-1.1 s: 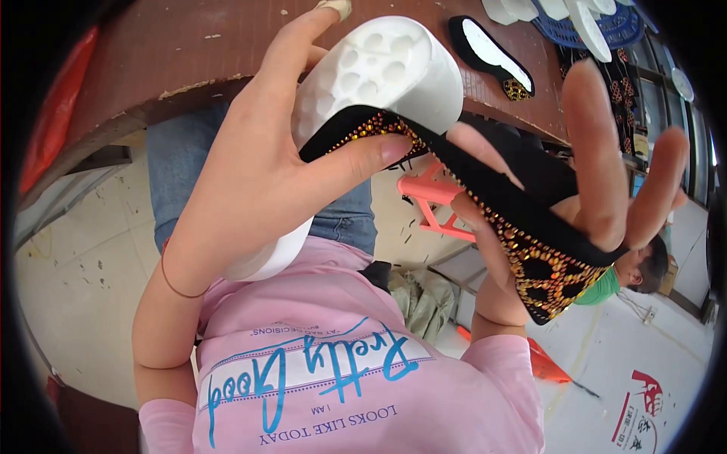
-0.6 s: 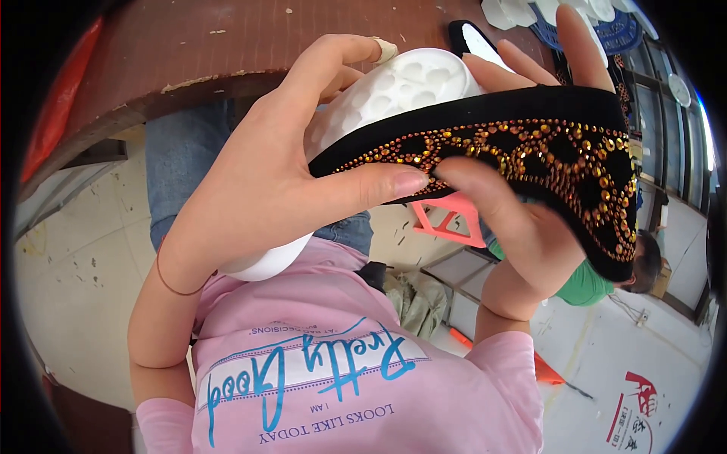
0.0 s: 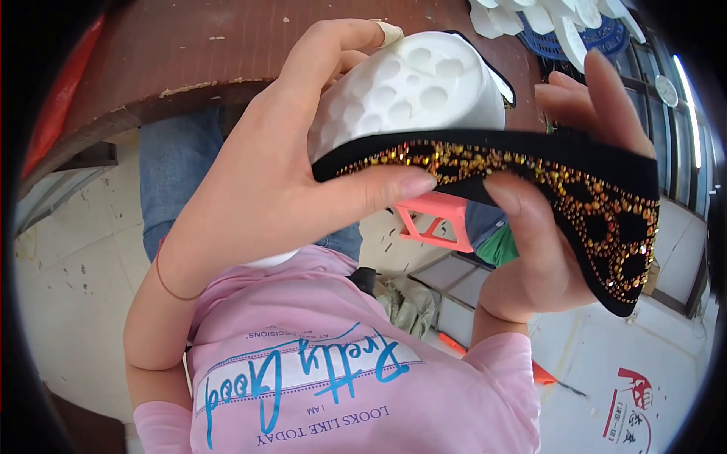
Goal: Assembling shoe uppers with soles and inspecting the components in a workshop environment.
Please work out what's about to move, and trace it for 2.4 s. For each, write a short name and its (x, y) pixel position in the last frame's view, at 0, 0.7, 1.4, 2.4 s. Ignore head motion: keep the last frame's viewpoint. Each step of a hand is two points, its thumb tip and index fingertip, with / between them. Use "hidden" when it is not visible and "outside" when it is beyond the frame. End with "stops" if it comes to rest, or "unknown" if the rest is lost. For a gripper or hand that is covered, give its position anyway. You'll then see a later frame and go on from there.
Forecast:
white shoe sole: (381, 108) (394, 142) (397, 171) (370, 143)
black strip with gold rhinestones: (511, 162) (532, 202) (532, 208) (487, 185)
left hand: (404, 197)/(393, 42) (410, 235)/(426, 59) (391, 246)/(441, 100) (379, 225)/(394, 94)
right hand: (484, 170)/(541, 76) (513, 218)/(544, 153) (490, 243)/(508, 183) (492, 208)/(515, 152)

